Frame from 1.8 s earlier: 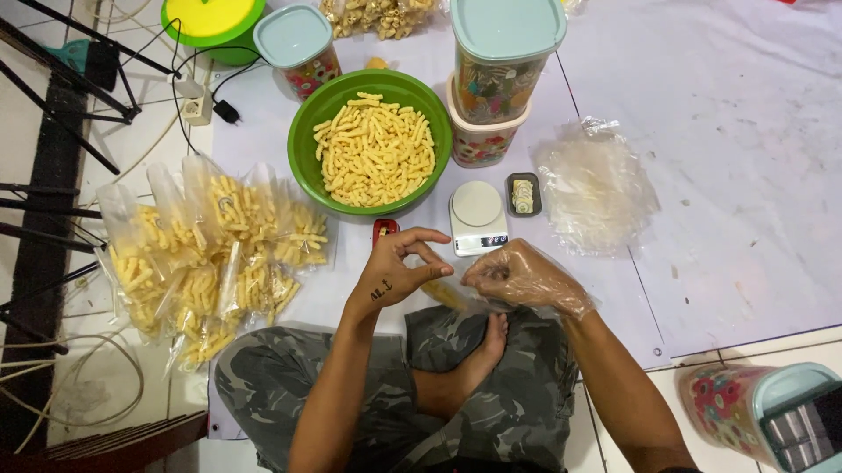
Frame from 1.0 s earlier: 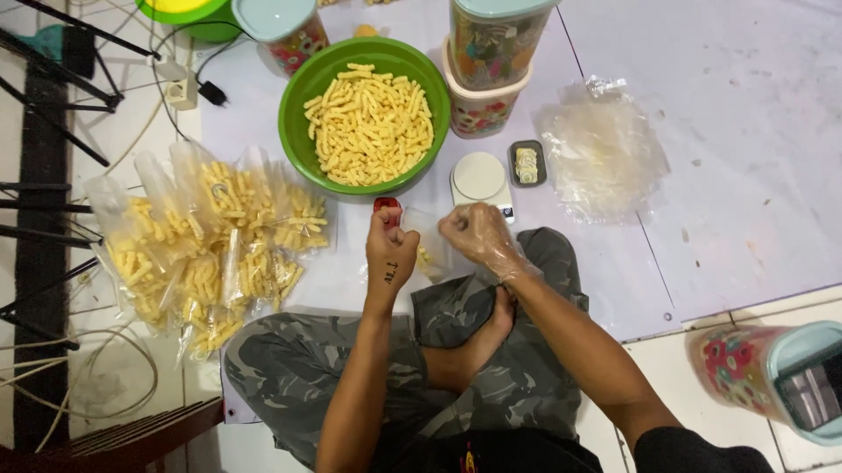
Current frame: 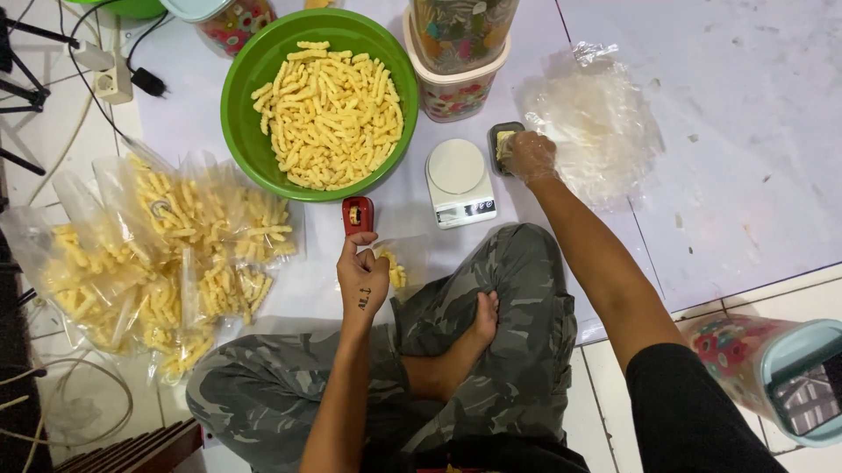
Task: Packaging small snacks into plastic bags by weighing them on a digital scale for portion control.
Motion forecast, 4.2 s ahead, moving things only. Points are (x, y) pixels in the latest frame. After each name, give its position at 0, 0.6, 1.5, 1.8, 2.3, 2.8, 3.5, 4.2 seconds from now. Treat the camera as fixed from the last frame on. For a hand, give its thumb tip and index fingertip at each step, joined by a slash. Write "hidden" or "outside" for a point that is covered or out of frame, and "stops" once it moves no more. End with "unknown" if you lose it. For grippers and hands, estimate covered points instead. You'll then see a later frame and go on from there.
clear plastic bag of yellow snack sticks: (396, 267) (394, 267) (395, 274) (396, 274) (397, 271) (391, 283) (396, 273) (445, 243)
small round-printed packet: hidden hidden hidden hidden (510, 144) (509, 140) (500, 147) (452, 201)
left hand: (380, 262)/(376, 238) (381, 266)/(379, 242) (381, 270)/(380, 244) (380, 271)/(379, 244) (379, 274)/(376, 248) (370, 278)/(367, 252) (376, 265)/(372, 239) (437, 244)/(415, 198)
right hand: (509, 159)/(511, 151) (510, 163)/(508, 152) (508, 159)/(506, 156) (507, 155)/(503, 151) (509, 147)/(513, 148) (511, 167)/(506, 151) (506, 153)/(498, 132) (438, 237)/(438, 230)

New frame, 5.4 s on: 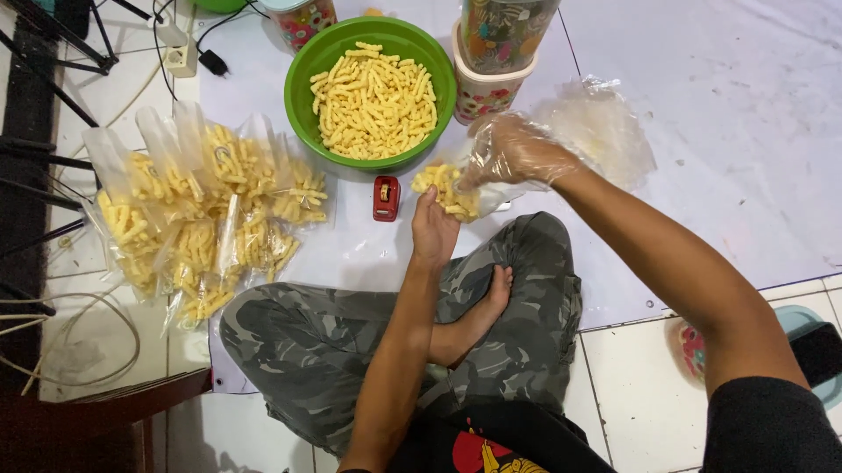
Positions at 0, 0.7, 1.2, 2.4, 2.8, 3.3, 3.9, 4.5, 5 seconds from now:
clear plastic bag of yellow snack sticks: (454, 184) (452, 182) (461, 190) (489, 147) (478, 158) (478, 158) (478, 158) (478, 158) (519, 162)
small round-printed packet: hidden (452, 206) (452, 213) hidden (474, 159) (474, 159) (474, 159) (474, 159) hidden
left hand: (428, 187)/(449, 170) (429, 190)/(440, 171) (436, 188)/(447, 174) (414, 219)/(414, 220) (422, 226)/(424, 231) (422, 228)/(425, 231) (422, 230)/(425, 232) (432, 231)/(431, 229) (499, 274)/(490, 251)
right hand: (463, 182)/(477, 164) (478, 168)/(462, 159) (526, 142)/(502, 134) (505, 132)/(498, 137) (536, 139)/(530, 146) (529, 173)/(527, 176) (532, 163)/(548, 178) (532, 165)/(547, 178) (539, 143)/(536, 142)

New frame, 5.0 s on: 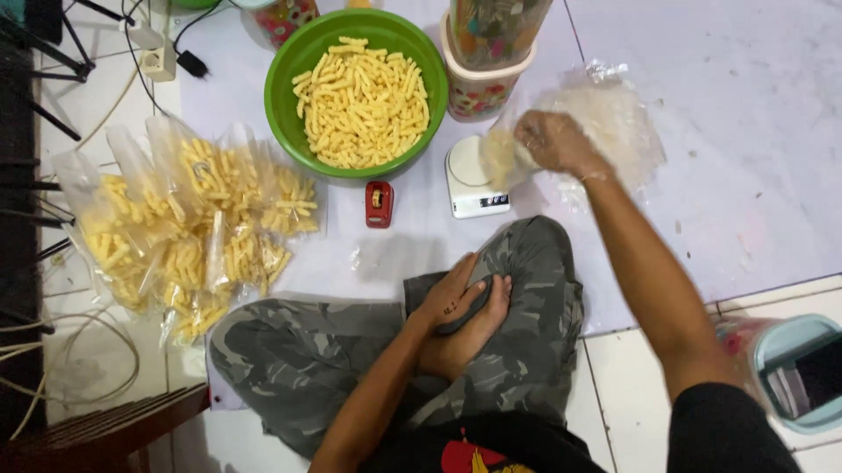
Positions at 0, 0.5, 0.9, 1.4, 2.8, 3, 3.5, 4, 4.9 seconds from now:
clear plastic bag of yellow snack sticks: (505, 154) (511, 156) (475, 204) (447, 204) (438, 205) (439, 211) (439, 207) stops
left hand: (484, 277)/(476, 250) (436, 284)/(430, 265) (382, 214)/(371, 160) (399, 183)/(415, 172) (393, 193)/(393, 182) (382, 195)/(392, 185) (354, 217)/(385, 203) (385, 201)/(383, 196) (350, 205)/(378, 202)
right hand: (525, 135)/(522, 133) (561, 138)/(556, 137) (518, 180)/(505, 177) (489, 195)/(473, 154) (466, 186)/(464, 156) (484, 181)/(476, 166) (498, 185)/(482, 182) (482, 187)/(478, 177) (508, 163)/(486, 166)

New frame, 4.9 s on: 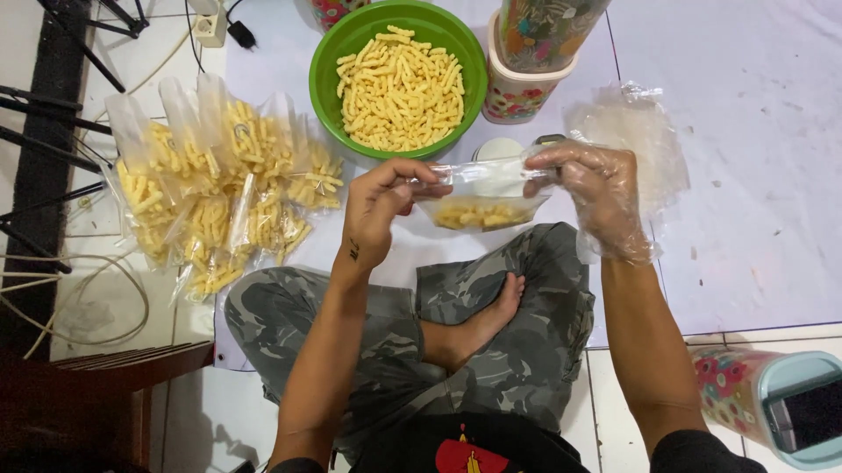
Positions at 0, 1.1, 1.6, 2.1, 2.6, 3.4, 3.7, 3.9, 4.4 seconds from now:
clear plastic bag of yellow snack sticks: (482, 197) (479, 189) (471, 202) (480, 212) (480, 208) (473, 207) (501, 224) (486, 226) (484, 215)
left hand: (406, 181)/(430, 183) (436, 181)/(440, 166) (431, 180)/(440, 163) (441, 191)/(447, 181) (435, 185)/(444, 179) (437, 190)/(434, 166) (473, 200)/(473, 176) (482, 234)/(484, 182) (456, 202)/(474, 195)
right hand: (557, 160)/(534, 163) (528, 171)/(530, 158) (524, 197)/(522, 179) (531, 180)/(523, 169) (537, 171)/(536, 181) (533, 176)/(529, 164) (513, 188)/(507, 184) (516, 181)/(509, 192) (508, 188)/(498, 183)

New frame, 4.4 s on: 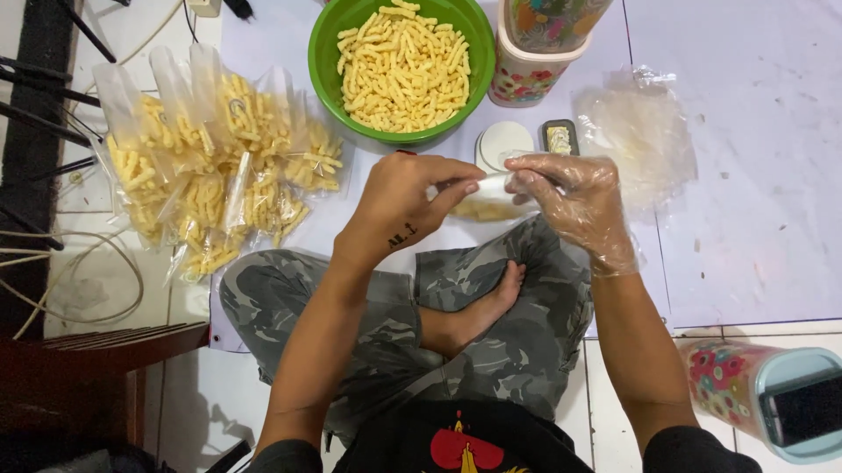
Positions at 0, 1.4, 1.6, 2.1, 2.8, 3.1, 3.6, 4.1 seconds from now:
clear plastic bag of yellow snack sticks: (492, 200) (478, 201) (473, 197) (477, 192) (470, 176) (468, 178) (468, 171) (475, 180)
left hand: (464, 185)/(483, 178) (434, 172)/(444, 166) (423, 163)/(444, 169) (428, 170)/(443, 166) (428, 157)/(439, 142) (424, 145)/(436, 137) (427, 148)/(432, 129) (430, 141)/(441, 133)
right hand: (519, 172)/(508, 166) (528, 168)/(522, 161) (539, 177)/(526, 171) (532, 164)/(534, 151) (525, 167)/(528, 154) (523, 156)/(525, 150) (529, 158)/(529, 147) (529, 150)/(529, 142)

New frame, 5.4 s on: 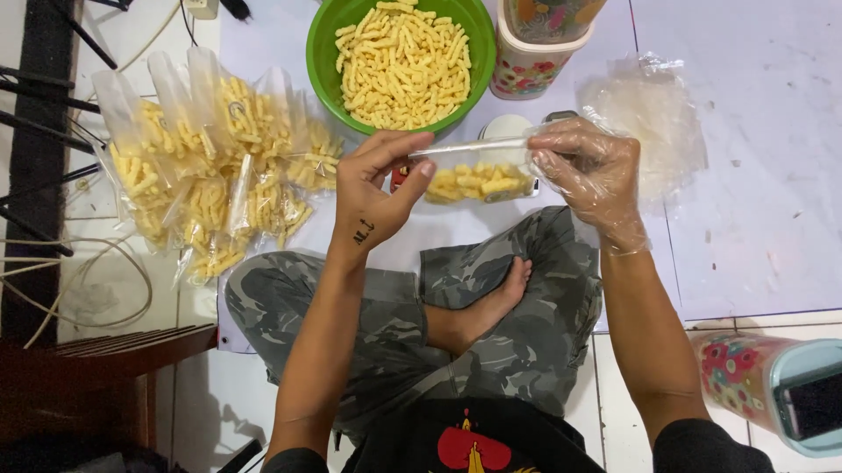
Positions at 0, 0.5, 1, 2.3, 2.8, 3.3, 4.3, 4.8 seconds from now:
clear plastic bag of yellow snack sticks: (476, 173) (475, 176) (496, 186) (475, 190) (472, 190) (468, 191) (466, 189) (456, 194)
small round-printed packet: (500, 194) (508, 200) (516, 207) hidden (494, 214) hidden hidden hidden
left hand: (431, 159)/(432, 134) (423, 154)/(436, 137) (440, 168)/(452, 163) (434, 166)/(443, 165) (408, 165)/(435, 158) (435, 170)/(442, 166) (427, 167)/(435, 146) (437, 169)/(437, 166)
right hand: (534, 153)/(532, 146) (532, 151)/(530, 142) (567, 135)/(554, 140) (531, 172)/(527, 159) (538, 176)/(531, 164) (511, 195)/(503, 158) (523, 176)/(516, 169) (482, 179)/(474, 174)

